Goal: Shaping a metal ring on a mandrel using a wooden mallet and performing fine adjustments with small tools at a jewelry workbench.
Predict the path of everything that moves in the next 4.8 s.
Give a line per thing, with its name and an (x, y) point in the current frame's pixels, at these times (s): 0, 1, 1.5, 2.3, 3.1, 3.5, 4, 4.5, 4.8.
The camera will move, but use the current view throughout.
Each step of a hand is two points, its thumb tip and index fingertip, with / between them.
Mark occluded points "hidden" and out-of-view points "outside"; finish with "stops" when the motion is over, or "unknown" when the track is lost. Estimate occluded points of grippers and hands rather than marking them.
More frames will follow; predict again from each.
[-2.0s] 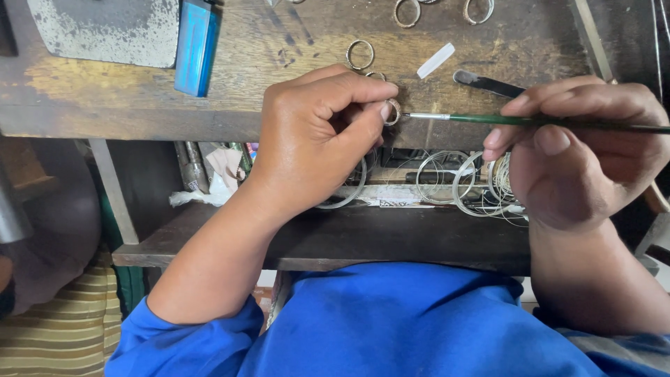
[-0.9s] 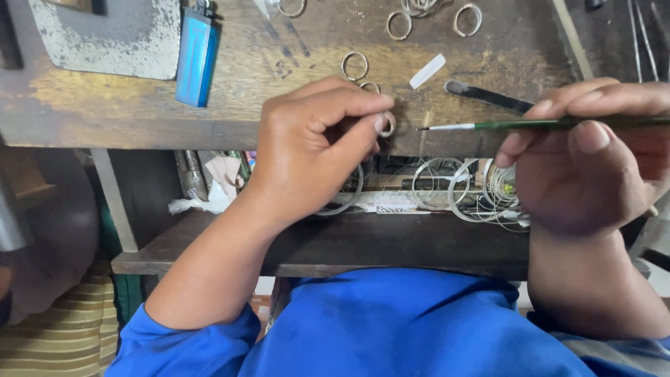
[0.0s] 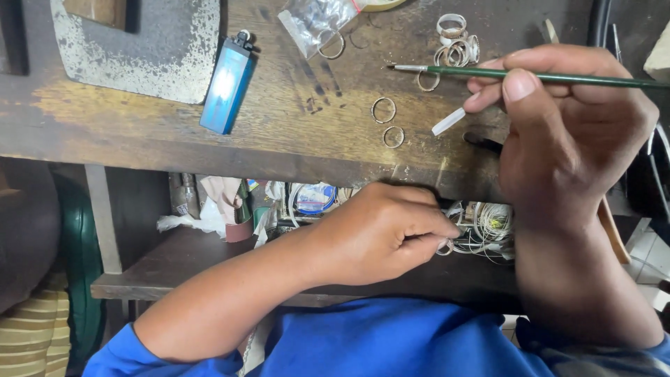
thin green paintbrush: (539, 76) (536, 76) (602, 137) (561, 181) (558, 179) (557, 180) (558, 181) (588, 184) outside
silver ring: (444, 246) (444, 242) (414, 167) (413, 165) (414, 165) (416, 165) (417, 167) (422, 167) (426, 170)
left hand: (440, 237)/(457, 238) (443, 232)/(459, 230) (410, 159)/(420, 154) (409, 157)/(417, 154) (409, 155)/(416, 155) (411, 157)/(418, 155) (414, 158)/(422, 154) (420, 160)/(427, 156) (424, 162)/(432, 155)
right hand: (510, 71)/(513, 59) (507, 73)/(507, 60) (612, 145)/(596, 135) (564, 188)/(549, 171) (556, 186)/(546, 168) (563, 186)/(550, 169) (564, 185)/(552, 170) (577, 190)/(565, 176) outside

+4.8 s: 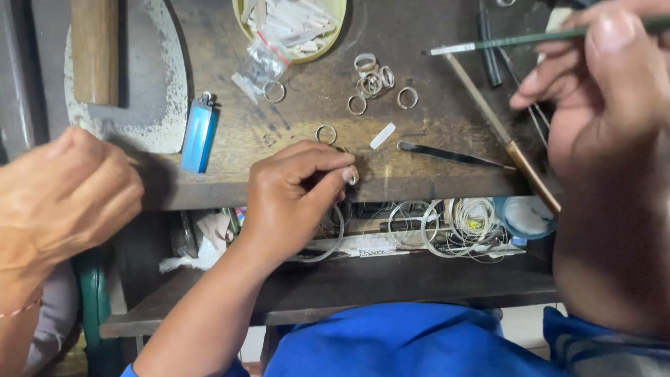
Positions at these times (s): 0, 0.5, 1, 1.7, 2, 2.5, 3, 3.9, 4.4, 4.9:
thin green paintbrush: (565, 35) hidden hidden hidden hidden hidden hidden (501, 169) (495, 172) (476, 181)
silver ring: (352, 175) (355, 189) (356, 195) (356, 196) (355, 195) (356, 191) (362, 190) (356, 182) stops
left hand: (349, 168)/(354, 162) (352, 183)/(357, 176) (353, 187)/(360, 182) (349, 190)/(360, 184) (348, 190)/(359, 181) (352, 185)/(360, 178) (359, 183)/(363, 179) (351, 177)/(355, 173) stops

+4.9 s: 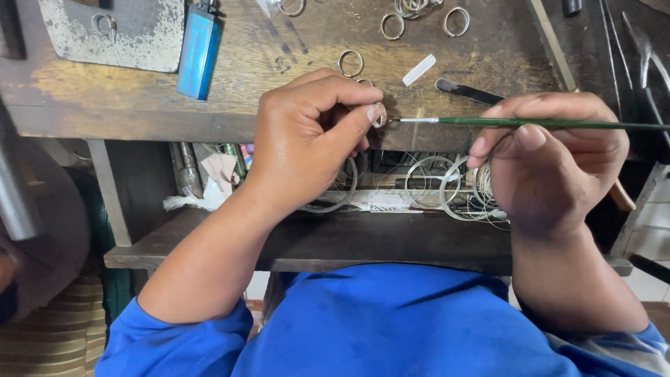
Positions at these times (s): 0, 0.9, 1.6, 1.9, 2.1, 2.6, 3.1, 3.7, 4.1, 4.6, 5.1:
thin green paintbrush: (532, 123) (519, 126) (541, 117) (555, 110) (557, 110) (561, 115) (583, 142) (474, 181) (569, 171) outside outside
silver ring: (379, 115) (377, 116) (378, 117) (376, 120) (372, 123) (386, 139) (406, 142) (426, 168) (508, 155) outside outside
left hand: (374, 108)/(380, 103) (374, 108)/(378, 102) (375, 109)/(385, 102) (374, 117)/(381, 106) (372, 121)/(381, 113) (386, 139)/(388, 130) (402, 151)/(401, 140) (421, 175)/(426, 165) (420, 190)/(430, 163) (435, 228)/(451, 214) (422, 232)/(449, 207)
right hand: (523, 132)/(520, 116) (513, 137)/(509, 114) (535, 124)/(527, 117) (541, 118)/(532, 108) (539, 115)/(530, 105) (545, 120)/(534, 113) (545, 174)/(500, 160) (441, 173)/(443, 161) (519, 161)/(525, 145) outside outside

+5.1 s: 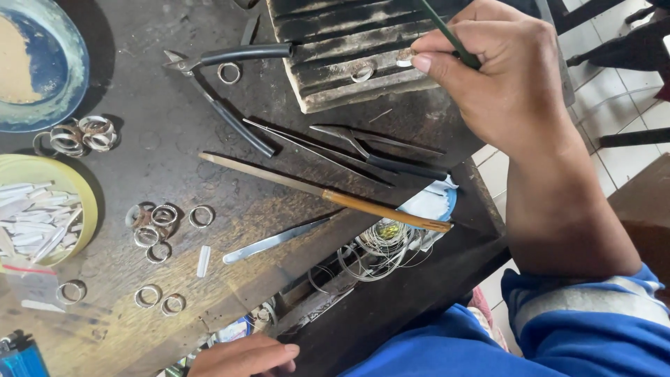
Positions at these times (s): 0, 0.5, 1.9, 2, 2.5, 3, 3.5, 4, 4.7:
thin green paintbrush: (450, 37) (447, 38) (448, 41) (448, 41) (458, 42) (375, 186) (285, 344) (285, 344) (291, 346)
silver ring with patterned band: (71, 292) (71, 292) (71, 292) (71, 292) (71, 292) (71, 292) (71, 292) (71, 292) (119, 323)
left hand: outside/(302, 343) outside/(301, 340) (295, 373)/(303, 341) (294, 371)/(303, 341) (295, 373)/(303, 340) outside outside outside (81, 364)/(109, 352)
right hand: (416, 52)/(416, 42) (413, 53)/(417, 47) (413, 52)/(418, 51) (413, 51)/(417, 52) (420, 53)/(423, 48) (478, 185)/(470, 193) outside outside outside

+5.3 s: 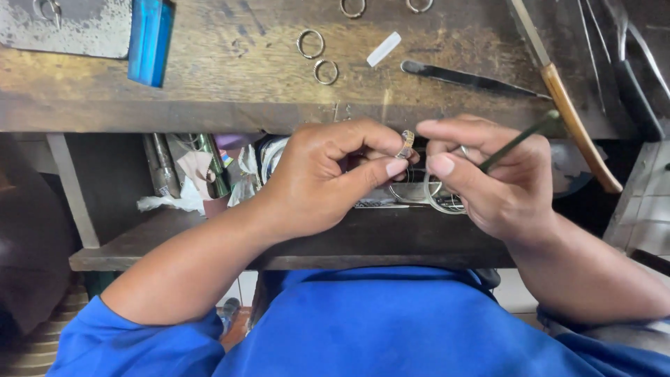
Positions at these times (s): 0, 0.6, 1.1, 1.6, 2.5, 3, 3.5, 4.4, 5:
thin green paintbrush: (502, 152) (494, 148) (489, 149) (489, 150) (479, 168) (479, 169) (476, 177) (481, 174) (486, 169)
silver ring with patterned band: (406, 143) (407, 145) (406, 144) (407, 144) (406, 150) (407, 152) (409, 159) (411, 153) (411, 152)
left hand: (400, 164)/(401, 161) (395, 161)/(411, 146) (396, 158)/(410, 139) (398, 159)/(409, 136) (407, 174)/(410, 139) (406, 171)/(415, 141) (407, 174)/(410, 141) stops
right hand: (433, 162)/(428, 124) (416, 157)/(422, 140) (411, 157)/(419, 143) (412, 158)/(422, 144) (411, 160)/(419, 146) (411, 160)/(419, 146) (416, 166)/(416, 142) (411, 160)/(419, 149) (415, 158)/(421, 146)

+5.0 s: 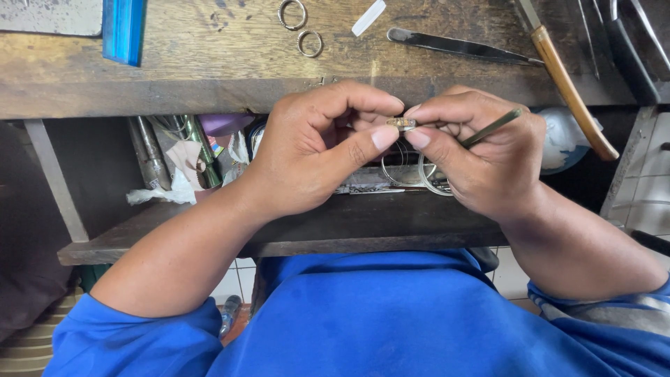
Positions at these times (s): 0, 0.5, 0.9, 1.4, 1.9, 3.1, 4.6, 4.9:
thin green paintbrush: (479, 135) (480, 137) (490, 133) (486, 133) (482, 137) (476, 141) (463, 143) (461, 143)
left hand: (391, 136)/(400, 110) (391, 128)/(397, 112) (392, 123)/(396, 110) (391, 120)/(396, 106) (391, 123)/(396, 109) (398, 132)/(401, 110) (394, 135)/(414, 103) (401, 139)/(417, 104)
right hand: (406, 129)/(412, 116) (410, 124)/(416, 113) (413, 123)/(422, 113) (412, 125)/(417, 114) (407, 128)/(414, 117) (403, 133)/(414, 120) (393, 142)/(401, 132) (394, 141)/(403, 131)

